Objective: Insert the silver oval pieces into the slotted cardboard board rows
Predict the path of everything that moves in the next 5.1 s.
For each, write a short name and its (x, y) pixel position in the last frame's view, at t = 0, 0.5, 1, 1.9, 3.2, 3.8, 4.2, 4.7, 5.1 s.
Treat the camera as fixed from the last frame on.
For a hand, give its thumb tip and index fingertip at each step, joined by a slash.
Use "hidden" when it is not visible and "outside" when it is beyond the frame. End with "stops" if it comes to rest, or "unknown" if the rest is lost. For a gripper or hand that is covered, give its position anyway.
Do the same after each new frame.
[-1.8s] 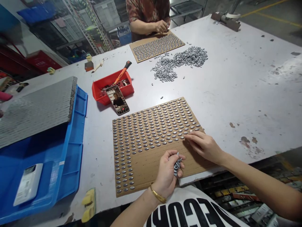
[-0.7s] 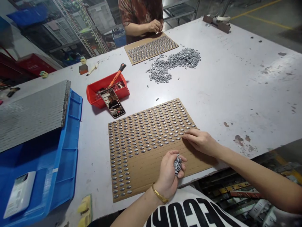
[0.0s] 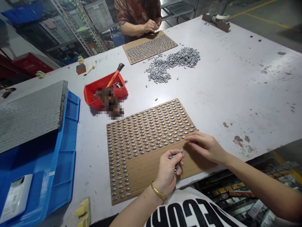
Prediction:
handful of silver oval pieces: (176, 163) (176, 162) (181, 166) (182, 162) (183, 161) (182, 162) (182, 164) (182, 170) (163, 172)
silver oval piece: hidden hidden hidden (190, 154) (194, 132) (194, 132) (190, 130) (192, 129) (196, 135)
left hand: (183, 154)/(180, 153) (177, 152)/(179, 149) (184, 153)/(183, 154) (189, 151)/(188, 156) (192, 153)/(190, 155) (189, 153)/(187, 156) (190, 155)/(187, 158) (187, 157)/(186, 159) (166, 161)/(165, 159)
right hand: (191, 143)/(185, 140) (195, 140)/(188, 139) (195, 138)/(188, 139) (194, 157)/(190, 157) (197, 133)/(194, 133) (201, 127)/(199, 129) (191, 129)/(195, 130) (192, 128)/(197, 131) (201, 130)/(200, 131)

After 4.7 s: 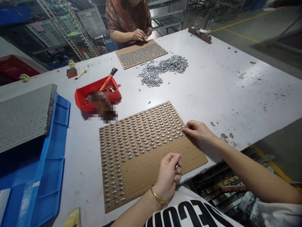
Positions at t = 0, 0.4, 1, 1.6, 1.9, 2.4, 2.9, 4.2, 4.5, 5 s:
handful of silver oval pieces: (176, 168) (158, 172) (134, 189) (98, 224) (106, 222) (110, 214) (108, 212) (110, 216) (111, 215) (114, 212)
silver oval piece: (184, 129) (188, 135) stops
silver oval piece: hidden hidden (142, 180) (125, 170) (125, 170) (126, 168) (124, 170) stops
silver oval piece: hidden hidden hidden hidden hidden hidden (113, 198) (126, 173) (125, 173) (122, 176)
left hand: (179, 155)/(179, 158) (160, 161)/(160, 159) (140, 179)/(141, 180) (96, 208)/(101, 201) (107, 205)/(114, 197) (112, 199)/(118, 192) (112, 198)/(115, 197) (112, 201)/(120, 199) (113, 202)/(117, 197) (118, 200)/(121, 199)
right hand: (184, 128)/(188, 131) (192, 130)/(191, 131) (144, 182)/(142, 184) (129, 172)/(125, 174) (129, 171)/(126, 172) (130, 170)/(127, 172) (119, 197)/(117, 198) (128, 174)/(130, 176) (128, 174)/(128, 175) (123, 202)/(118, 200)

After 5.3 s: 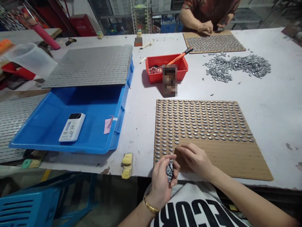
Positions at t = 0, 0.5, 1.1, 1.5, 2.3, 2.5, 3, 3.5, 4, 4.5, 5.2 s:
handful of silver oval pieces: (169, 171) (169, 172) (170, 174) (155, 164) (153, 169) (161, 174) (169, 180) (170, 175) (170, 173) (174, 174) (166, 177)
silver oval piece: hidden hidden (173, 158) (186, 150) (181, 150) (180, 150) (178, 150) stops
silver oval piece: hidden hidden hidden hidden hidden hidden hidden hidden (176, 162) (185, 156) (182, 155)
left hand: (169, 158)/(173, 157) (174, 159)/(175, 160) (176, 159)/(175, 159) (155, 150)/(159, 152) (154, 157)/(154, 153) (164, 163)/(164, 160) (177, 171)/(178, 167) (176, 170)/(174, 168) (175, 165)/(177, 163) (176, 167)/(175, 163) (172, 167)/(170, 166)
right hand: (185, 152)/(177, 150) (185, 150)/(177, 149) (181, 165)/(174, 159) (192, 157)/(186, 153) (189, 154)/(184, 152) (189, 154)/(184, 152) (184, 154)/(177, 152) (184, 154)/(178, 151) (186, 168)/(176, 164) (192, 161)/(186, 157) (189, 159)/(183, 157)

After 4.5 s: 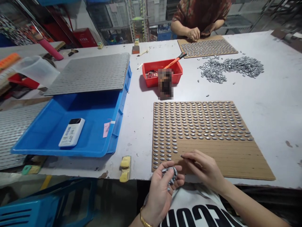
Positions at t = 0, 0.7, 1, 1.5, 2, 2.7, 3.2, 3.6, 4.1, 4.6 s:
handful of silver oval pieces: (171, 176) (163, 178) (165, 180) (166, 181) (165, 178) (167, 183) stops
silver oval piece: (182, 156) (180, 157) (176, 155) stops
silver oval piece: hidden hidden hidden hidden (174, 170) (179, 163) (177, 162) stops
left hand: (173, 168)/(172, 164) (169, 169)/(168, 167) (171, 170)/(171, 172) (174, 172)/(173, 170) (173, 170)/(170, 170) (165, 172)/(167, 171) (161, 171)/(164, 171) (165, 173)/(165, 170) (167, 174)/(167, 171) (169, 174)/(167, 173)
right hand: (189, 161)/(183, 158) (187, 160)/(181, 159) (183, 160)/(176, 158) (182, 160)/(175, 158) (183, 176)/(176, 171) (184, 165)/(180, 164) (182, 166)/(178, 166) (180, 162)/(176, 163) (182, 162)/(177, 165) (179, 179)/(170, 172)

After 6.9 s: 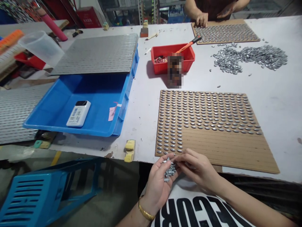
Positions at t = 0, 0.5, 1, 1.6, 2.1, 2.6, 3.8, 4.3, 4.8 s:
handful of silver oval pieces: (170, 170) (162, 168) (165, 170) (177, 149) (180, 139) (177, 143) (178, 148) (177, 147) (183, 148)
silver oval piece: (173, 160) (179, 156) (179, 155) hidden hidden hidden hidden hidden hidden
silver oval piece: hidden hidden hidden (189, 144) (191, 134) (185, 127) stops
left hand: (170, 161)/(172, 156) (161, 159)/(162, 153) (169, 160)/(167, 157) (187, 144)/(183, 145) (188, 134)/(187, 135) (177, 134)/(177, 135) (179, 140)/(179, 139) (176, 137)/(179, 138) (186, 139)/(186, 138)
right hand: (182, 163)/(175, 163) (187, 160)/(179, 158) (186, 159)/(178, 157) (194, 148)/(189, 145) (196, 136)/(192, 136) (192, 132)/(183, 130) (193, 135)/(186, 133) (192, 135)/(184, 134) (191, 142)/(182, 139)

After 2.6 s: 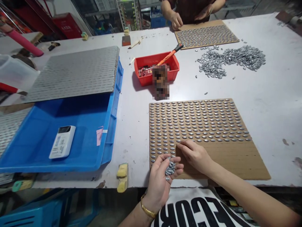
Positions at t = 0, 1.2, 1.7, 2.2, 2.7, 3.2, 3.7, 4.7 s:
handful of silver oval pieces: (170, 168) (173, 174) (172, 172) (177, 174) (180, 177) (174, 179) (174, 180) (170, 179)
silver oval piece: hidden hidden hidden hidden (180, 164) (179, 152) stops
silver oval piece: hidden hidden hidden hidden hidden hidden (173, 165) (183, 159)
left hand: (170, 159)/(171, 157) (172, 165)/(173, 162) (169, 160)/(173, 160) (179, 164)/(180, 161) (178, 164)/(183, 161) (172, 165)/(174, 167) (173, 164)/(176, 158) (169, 169)/(171, 162)
right hand: (185, 149)/(177, 147) (186, 153)/(180, 151) (186, 152)/(178, 151) (185, 167)/(175, 164) (188, 166)/(185, 169) (184, 158)/(178, 156) (182, 173)/(173, 168) (191, 164)/(184, 162)

